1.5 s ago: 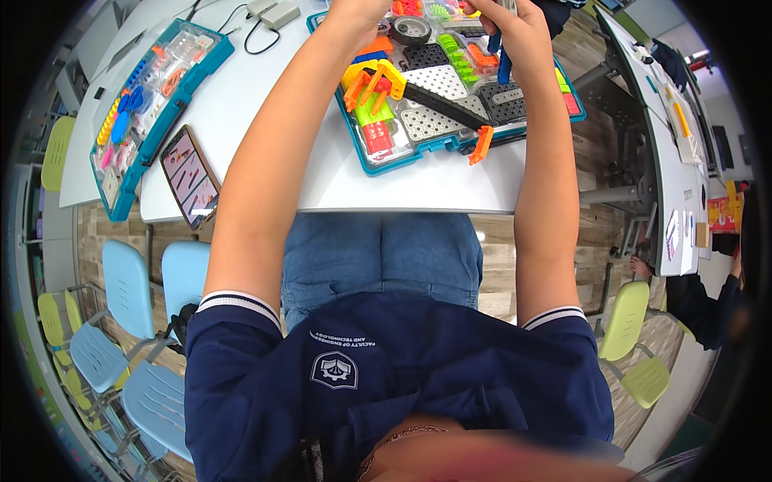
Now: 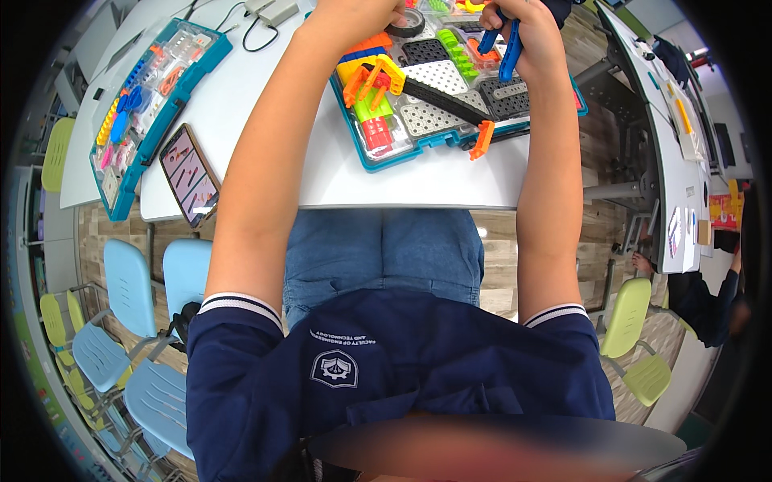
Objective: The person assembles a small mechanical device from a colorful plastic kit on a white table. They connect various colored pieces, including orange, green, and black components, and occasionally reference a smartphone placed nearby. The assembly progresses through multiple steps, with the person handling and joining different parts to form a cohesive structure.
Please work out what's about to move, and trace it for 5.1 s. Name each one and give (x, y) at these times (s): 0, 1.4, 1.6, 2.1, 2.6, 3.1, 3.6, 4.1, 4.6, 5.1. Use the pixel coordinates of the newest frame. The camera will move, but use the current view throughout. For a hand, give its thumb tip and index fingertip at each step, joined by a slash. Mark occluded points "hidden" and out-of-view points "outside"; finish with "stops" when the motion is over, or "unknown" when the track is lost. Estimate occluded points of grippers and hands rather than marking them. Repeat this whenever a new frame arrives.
grey wheel with black tire: (408, 23) (408, 23) (405, 20) outside hidden hidden hidden hidden hidden outside
left hand: (392, 17)/(383, 12) outside (411, 25)/outside (409, 9)/outside outside outside outside outside outside outside
right hand: outside outside/(469, 4) outside outside/(469, 4) outside/(467, 7) outside/(469, 4) outside/(470, 4) outside/(465, 4) outside/(470, 7) outside

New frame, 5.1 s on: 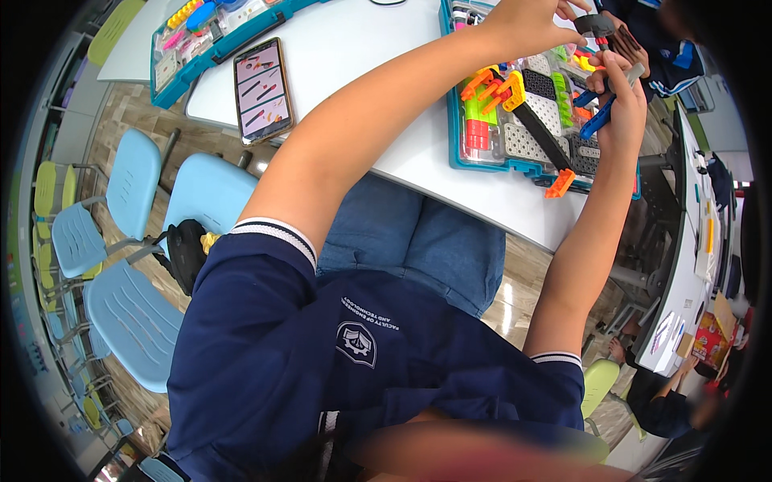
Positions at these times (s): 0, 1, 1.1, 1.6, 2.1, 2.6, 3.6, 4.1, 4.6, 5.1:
left hand: (582, 38)/outside (575, 26)/(589, 11) (573, 25)/(587, 12) (573, 23)/(583, 8) (568, 19)/(572, 1) (568, 16)/outside (556, 17)/(569, 3) (559, 20)/(579, 11) (571, 12)/(570, 9) outside
right hand: (606, 55)/(597, 51) (602, 54)/(594, 51) (602, 54)/(594, 51) (600, 54)/(591, 52) (597, 54)/(587, 52) (599, 53)/(588, 51) (589, 54)/(582, 51) (588, 51)/(581, 50) (609, 55)/(601, 51) (619, 60)/(614, 61)

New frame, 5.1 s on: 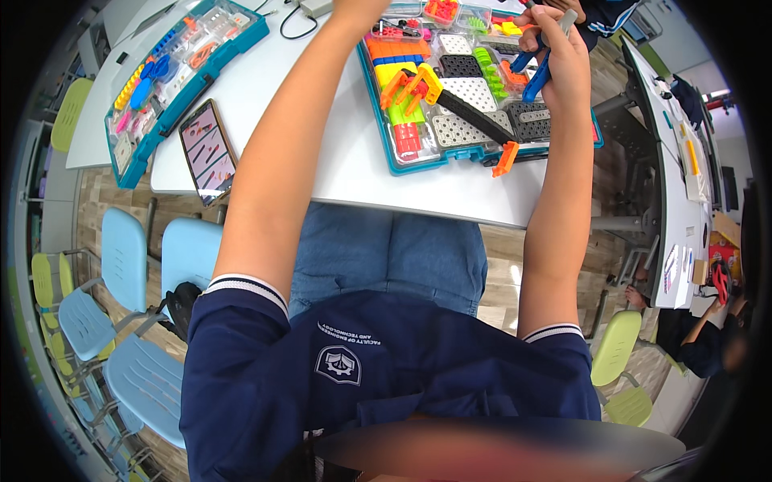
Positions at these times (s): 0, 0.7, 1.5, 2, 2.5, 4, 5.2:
grey wheel with black tire: hidden hidden hidden hidden outside (483, 1) (495, 2)
black beam with orange and yellow parts: (466, 112) (466, 112) (464, 91) (490, 100) (473, 14) (454, 10) (476, 36)
blue and grey axle assembly: (542, 66) (552, 65) (548, 64) (549, 64) (570, 62) (534, 65) (538, 66)
left hand: outside (469, 85)/(483, 54) (441, 133)/(410, 75) (475, 111)/(477, 75) (455, 33)/(449, 24) (444, 25)/(454, 5) (474, 9)/(470, 15)
right hand: (537, 12)/(533, 15) (554, 11)/(546, 11) (549, 12)/(539, 11) (549, 11)/(539, 10) (575, 14)/(567, 10) (515, 14)/(509, 17) (527, 12)/(519, 15)

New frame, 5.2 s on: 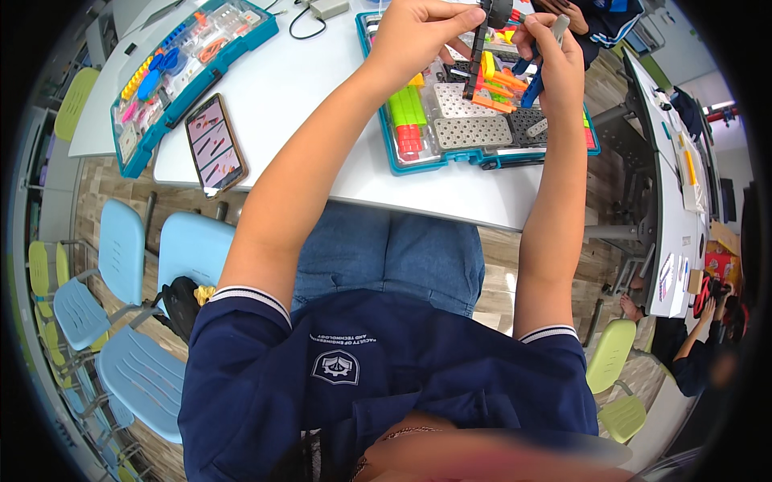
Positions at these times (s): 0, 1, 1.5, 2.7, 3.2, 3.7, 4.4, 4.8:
grey wheel with black tire: (498, 11) (498, 14) (502, 12) (511, 9) (511, 11) (512, 11) (516, 13) (504, 20)
black beam with orange and yellow parts: (479, 43) (485, 48) (491, 51) (503, 46) (500, 43) (496, 38) (498, 39) (489, 46)
left hand: (478, 17)/(474, 23) (481, 26)/(472, 12) (486, 26)/(476, 17) (499, 29)/(513, 37) (495, 24)/(509, 37) (489, 20)/(501, 35) (486, 17)/(492, 34) (473, 15)/(485, 25)
right hand: (529, 21)/(522, 24) (540, 19)/(522, 20) (537, 18)/(517, 27) (544, 9)/(512, 15) (551, 8)/(506, 13) (552, 11)/(521, 12) (553, 17)/(525, 12) (540, 18)/(503, 23)

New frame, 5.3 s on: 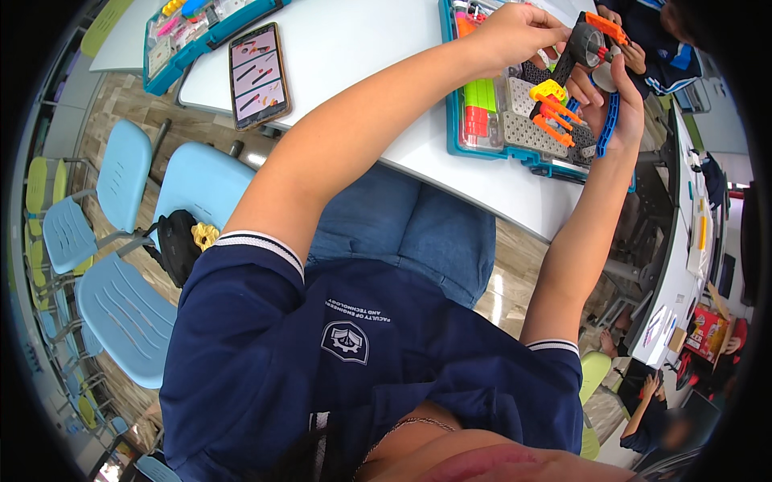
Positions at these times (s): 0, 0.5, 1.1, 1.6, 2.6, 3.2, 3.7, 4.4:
grey wheel with black tire: (587, 43) (587, 44) (586, 44) (589, 43) (580, 44) (581, 43) (587, 43) (564, 40)
black beam with orange and yellow parts: (564, 64) (563, 65) (561, 64) (563, 63) (556, 64) (557, 65) (559, 61) (546, 64)
left hand: (562, 31)/(565, 42) (560, 31)/(563, 43) (564, 27)/(563, 39) (289, 89)/(281, 76) (288, 132)/(274, 103) (320, 142)/(321, 121) (530, 60)/(520, 46) (555, 78)/(550, 80)
right hand: (620, 54)/(584, 43) (618, 53)/(587, 44) (617, 54)/(585, 48) (619, 54)/(587, 41) (606, 48)/(580, 53) (608, 49)/(581, 53) (616, 57)/(591, 52) (607, 48)/(553, 41)

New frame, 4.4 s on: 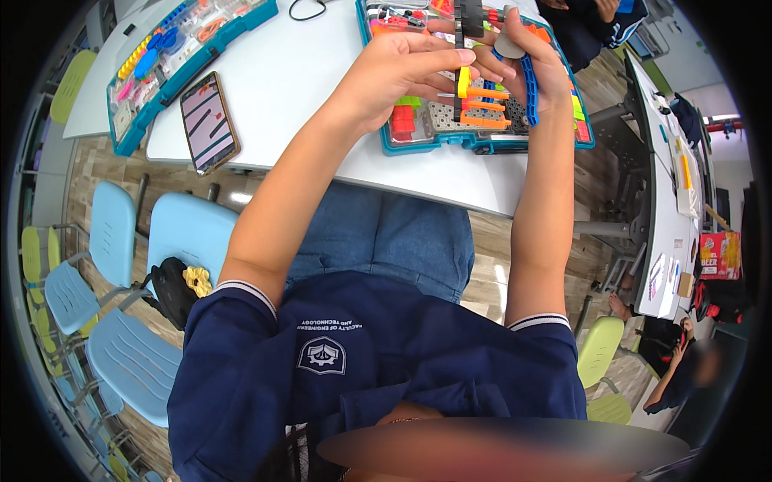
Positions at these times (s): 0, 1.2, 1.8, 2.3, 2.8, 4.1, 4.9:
grey wheel with black tire: (472, 16) (491, 15) (509, 10) (500, 12) stops
black beam with orange and yellow parts: (460, 45) (480, 44) (493, 42) (485, 42) stops
blue and grey axle assembly: (528, 74) (539, 71) (552, 69) (546, 68) stops
left hand: (466, 55)/(469, 59) (481, 47)/(493, 62) (231, 111)/(214, 100) (229, 162)/(208, 155) (236, 158)/(220, 139) (231, 158)/(206, 146) unknown
right hand: (518, 9)/(463, 20) (535, 16)/(483, 16) (548, 16)/(527, 6) (537, 13)/(504, 20) (534, 16)/(493, 12) stops

